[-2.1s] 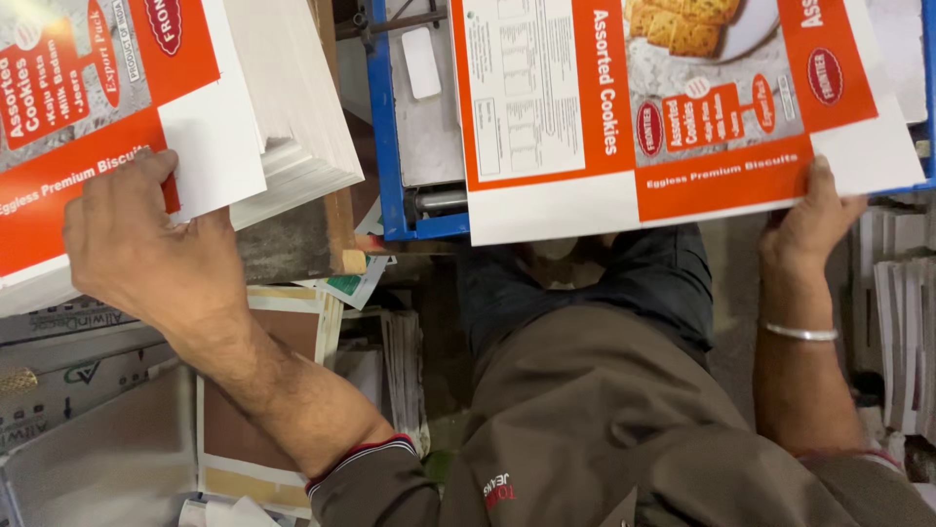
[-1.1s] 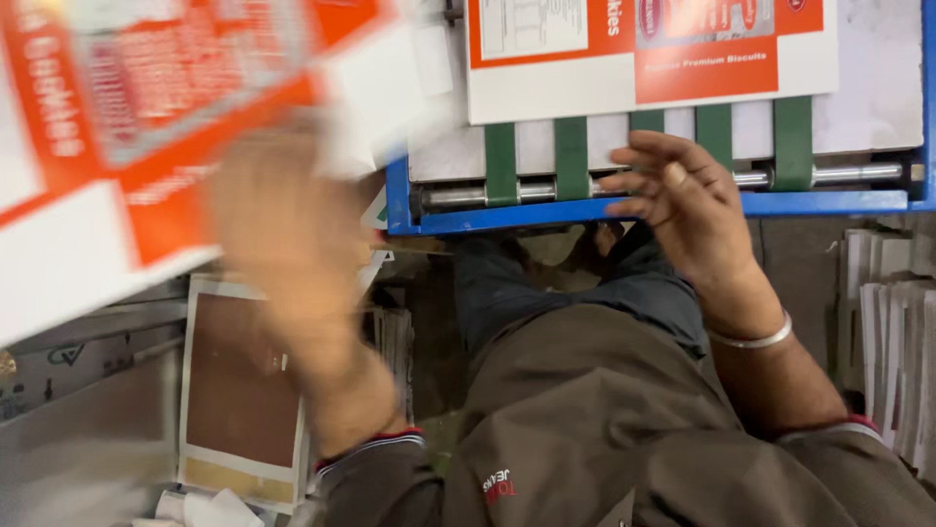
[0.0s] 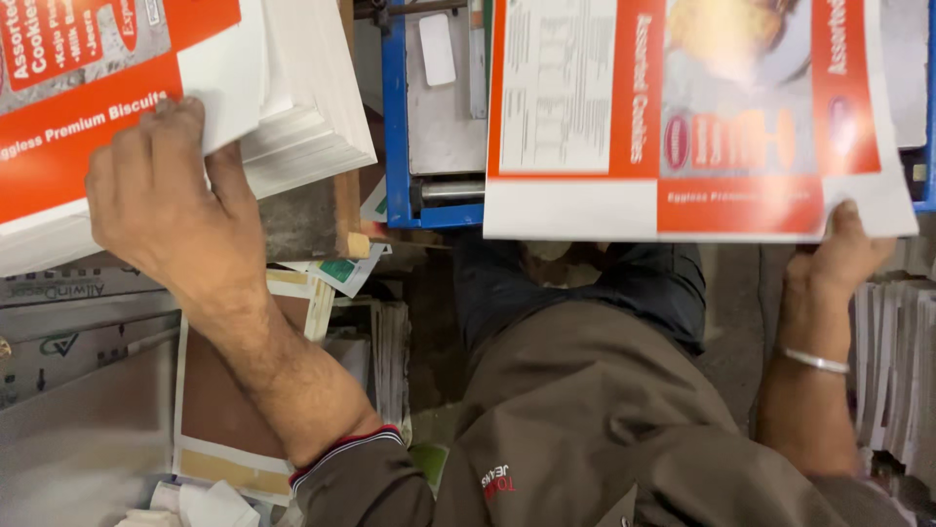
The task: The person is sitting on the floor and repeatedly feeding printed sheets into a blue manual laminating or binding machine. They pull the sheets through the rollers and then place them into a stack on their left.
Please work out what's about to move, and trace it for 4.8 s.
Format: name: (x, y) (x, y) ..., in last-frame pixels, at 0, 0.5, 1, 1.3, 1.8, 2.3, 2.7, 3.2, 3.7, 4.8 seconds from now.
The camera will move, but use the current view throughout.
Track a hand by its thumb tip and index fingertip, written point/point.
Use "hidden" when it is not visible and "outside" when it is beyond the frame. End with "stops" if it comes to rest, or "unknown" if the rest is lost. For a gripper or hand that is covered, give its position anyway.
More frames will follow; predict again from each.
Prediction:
orange printed cookie box sheet: (687, 88) (693, 113) (678, 80) (672, 48) (672, 48) (672, 48) hidden hidden hidden hidden
orange printed cookie box sheet: (102, 73) (132, 36) (120, 26) (118, 29) outside (378, 99) (677, 68) (669, 126) (679, 102) (743, 23)
orange printed cookie box sheet: hidden hidden hidden hidden (152, 14) (152, 14) (91, 41) (114, 42) (112, 56) (295, 97)
left hand: (218, 155)/(189, 114) (219, 162)/(193, 130) (231, 158)/(196, 127) (209, 167)/(178, 127) (34, 92)/(36, 87) (488, 249)/(455, 174) (239, 136)/(197, 77) (205, 149)/(191, 123) (215, 145)/(193, 130) (562, 212)/(562, 144)
right hand: (844, 204)/(870, 169) (836, 241)/(862, 206) (782, 170)/(778, 167) (745, 196)/(730, 189) (680, 159)/(657, 142) (722, 112)/(716, 76) (845, 139)/(881, 101) (826, 257)/(847, 229) (840, 176)/(861, 152) (622, 193)/(598, 177)

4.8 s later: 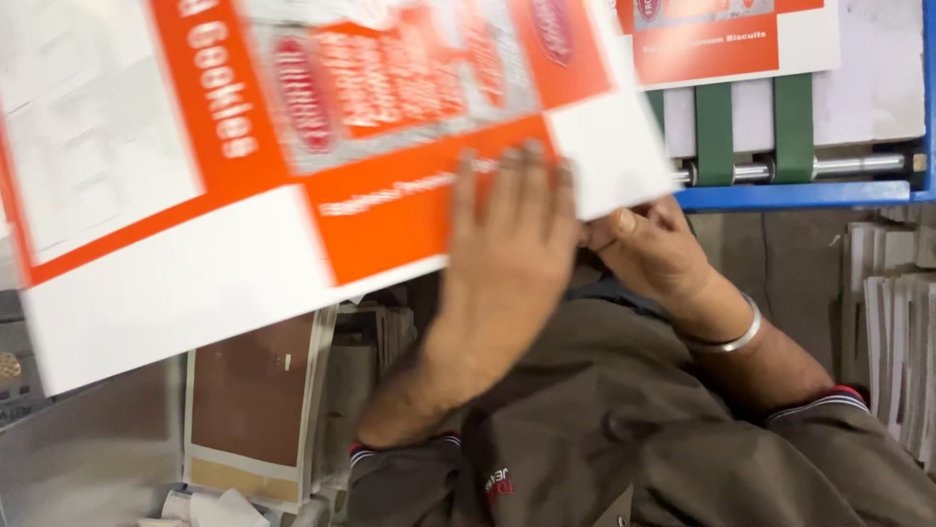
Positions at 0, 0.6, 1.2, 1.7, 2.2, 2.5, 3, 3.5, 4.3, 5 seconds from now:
orange printed cookie box sheet: (300, 132) (655, 84) (673, 131) (684, 113) (664, 55) (664, 55) (664, 55) hidden hidden hidden
orange printed cookie box sheet: hidden (107, 87) (138, 76) (130, 93) (111, 88) (62, 52) (204, 128) (543, 117) (658, 115) (662, 68)
orange printed cookie box sheet: hidden hidden hidden hidden hidden (193, 86) (193, 86) (193, 86) (125, 72) (102, 56)
left hand: (559, 223)/(555, 158) (255, 168)/(213, 110) (238, 181)/(212, 149) (233, 189)/(211, 165) (232, 202)/(206, 164) (175, 178)/(151, 150) (393, 201)/(381, 153) (398, 232)/(338, 171) (220, 178)/(194, 138) (230, 160)/(202, 146)
right hand: (617, 202)/(594, 188) (834, 141)/(860, 110) (826, 257)/(851, 228) (837, 199)/(858, 179) (735, 190)/(716, 185) (718, 194)/(701, 187) (636, 202)/(606, 166) (769, 124)/(794, 86) (797, 252)/(825, 225) (753, 177)/(743, 175)

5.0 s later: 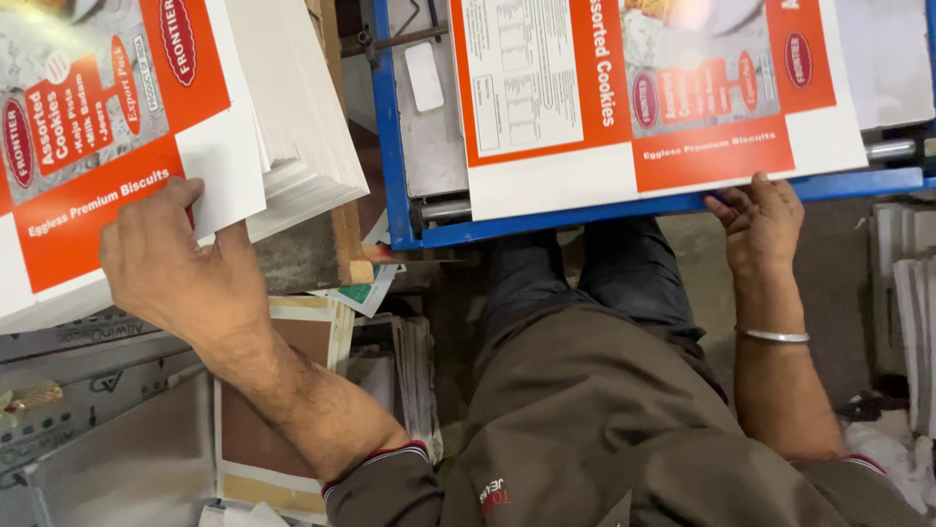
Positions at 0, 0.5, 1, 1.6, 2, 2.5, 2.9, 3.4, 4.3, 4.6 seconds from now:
orange printed cookie box sheet: (651, 81) (655, 45) (655, 45) (655, 45) (655, 45) hidden hidden hidden hidden hidden
orange printed cookie box sheet: (95, 124) (73, 99) (52, 86) (38, 86) (63, 84) (463, 113) (675, 85) (648, 64) (505, 16) (505, 16)
orange printed cookie box sheet: hidden hidden (257, 130) (257, 130) (257, 130) (257, 130) (97, 131) (122, 118) (132, 105) (53, 72)
left hand: (226, 206)/(199, 196) (225, 225)/(189, 196) (159, 191)/(134, 146) (160, 196)/(137, 153) (162, 187)/(148, 158) (598, 303)/(572, 221) (222, 236)/(180, 194) (205, 249)/(190, 215) (223, 210)/(190, 197) (120, 200)/(73, 171)
right hand: (765, 172)/(755, 170) (722, 195)/(708, 190) (649, 190)/(631, 181) (644, 201)/(627, 195) (635, 199)/(614, 189) (684, 139)/(676, 97) (800, 155)/(830, 131) (782, 64)/(783, 53) (618, 183)/(604, 174) (607, 167)/(584, 152)

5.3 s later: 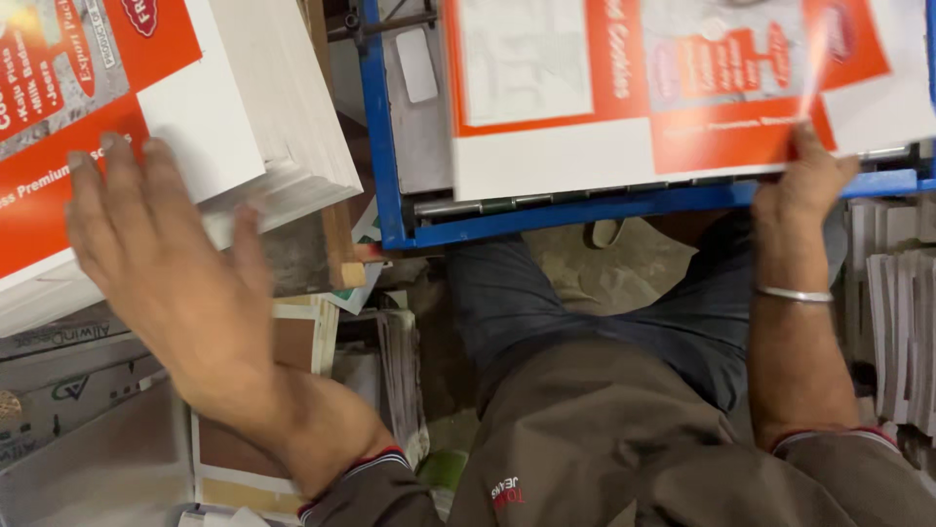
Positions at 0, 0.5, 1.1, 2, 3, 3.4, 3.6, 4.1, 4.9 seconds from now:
orange printed cookie box sheet: (665, 73) (672, 72) (642, 46) hidden hidden hidden hidden hidden hidden
orange printed cookie box sheet: (88, 95) (91, 126) (85, 105) (521, 111) (672, 87) (661, 66) (649, 40) (649, 40) hidden
orange printed cookie box sheet: hidden hidden hidden (85, 95) (112, 113) (110, 108) (103, 104) (75, 77) (625, 69)
orange printed cookie box sheet: hidden hidden hidden hidden hidden hidden hidden (211, 111) (95, 85)
left hand: (254, 213)/(169, 168) (201, 216)/(176, 211) (177, 260)/(145, 227) (360, 247)/(281, 189) (207, 234)/(190, 205) (214, 228)/(192, 217) (209, 244)/(185, 216) (135, 221)/(124, 205) (232, 208)/(199, 158)
right hand: (801, 117)/(829, 95) (800, 132)/(827, 109) (701, 151)/(687, 143) (753, 109)/(772, 72) (810, 195)/(828, 168) (779, 139)/(782, 130) (749, 157)/(733, 149) (663, 169)/(638, 152) (788, 115)/(816, 87)

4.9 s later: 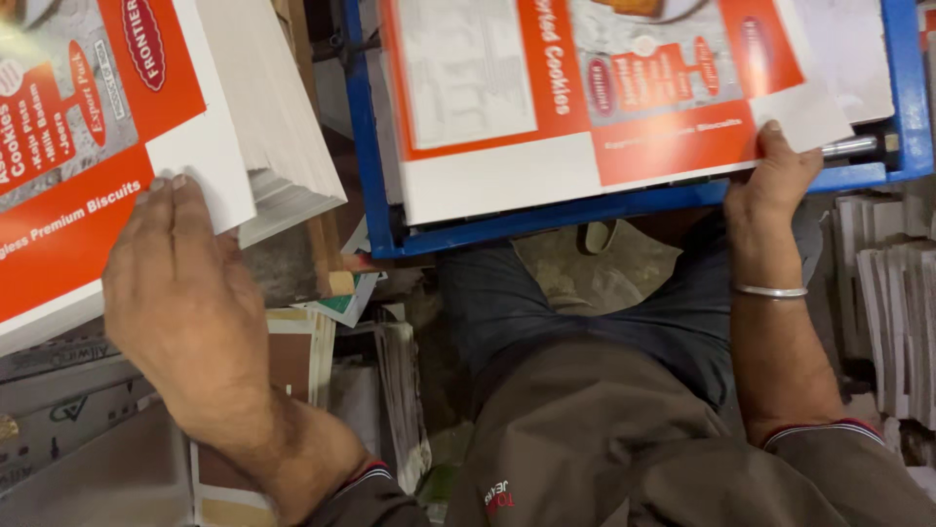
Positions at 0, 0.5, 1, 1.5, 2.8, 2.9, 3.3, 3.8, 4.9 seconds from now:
orange printed cookie box sheet: (607, 85) (642, 114) (653, 111) (635, 78) hidden hidden hidden hidden hidden
orange printed cookie box sheet: (88, 132) (98, 147) (94, 149) (94, 159) (408, 128) (523, 122) (668, 78) (656, 114) (625, 60)
orange printed cookie box sheet: hidden hidden hidden hidden (54, 184) (54, 184) (75, 173) (105, 152) (47, 84)
left hand: (224, 242)/(190, 197) (222, 263)/(189, 220) (204, 277)/(184, 232) (226, 269)/(191, 243) (451, 345)/(401, 281) (380, 320)/(315, 267) (201, 254)/(189, 210) (195, 258)/(188, 219) (46, 275)/(43, 248)
right hand: (767, 124)/(794, 96) (803, 212)/(828, 181) (815, 199)/(831, 167) (746, 169)/(736, 160) (713, 117)/(721, 82) (750, 115)/(767, 80) (833, 162)/(852, 129) (810, 214)/(831, 183) (703, 168)/(685, 156)

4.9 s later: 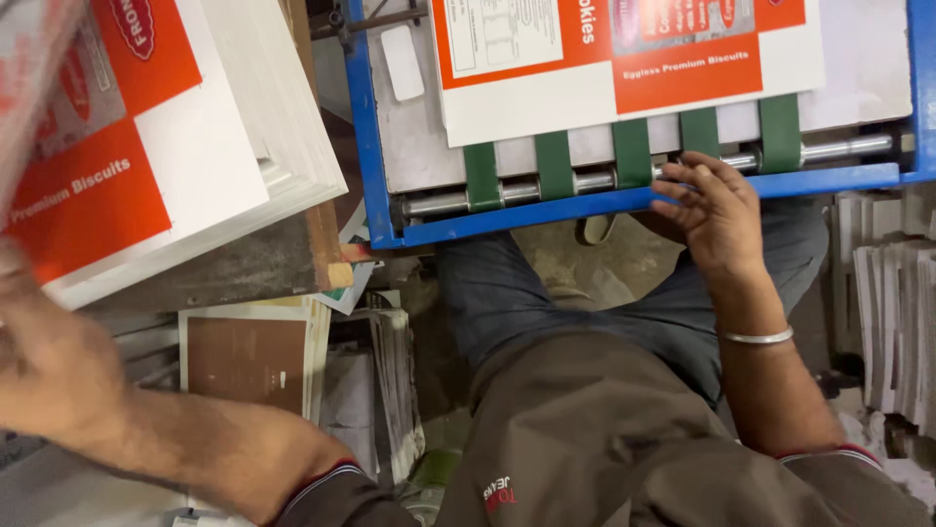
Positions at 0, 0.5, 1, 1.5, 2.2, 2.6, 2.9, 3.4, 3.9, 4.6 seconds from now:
orange printed cookie box sheet: (22, 81) (260, 196) (608, 76) (654, 116) (644, 83) (621, 59) (621, 59) (621, 59) hidden hidden
orange printed cookie box sheet: (117, 132) (95, 148) (72, 165) (107, 165) (96, 177) (89, 169) (61, 155) (293, 180) (624, 80) (656, 118)
orange printed cookie box sheet: hidden hidden hidden hidden hidden hidden (217, 203) (157, 185) (85, 164) (103, 146)
left hand: (25, 283)/(21, 253) (545, 302)/(507, 231) (207, 268)/(142, 225) (207, 281)/(175, 234) (199, 272)/(170, 239) (174, 282)/(131, 246) (94, 277)/(69, 238) (556, 268)/(540, 200) (227, 247)/(180, 194) (194, 222)/(165, 194)
right hand: (703, 168)/(685, 156) (567, 189)/(550, 146) (796, 113)/(822, 78) (831, 230)/(851, 194) (812, 133)/(817, 109) (750, 161)/(730, 158) (705, 169)/(683, 160) (596, 217)/(568, 151) (809, 110)/(832, 78) (815, 233)/(837, 202)

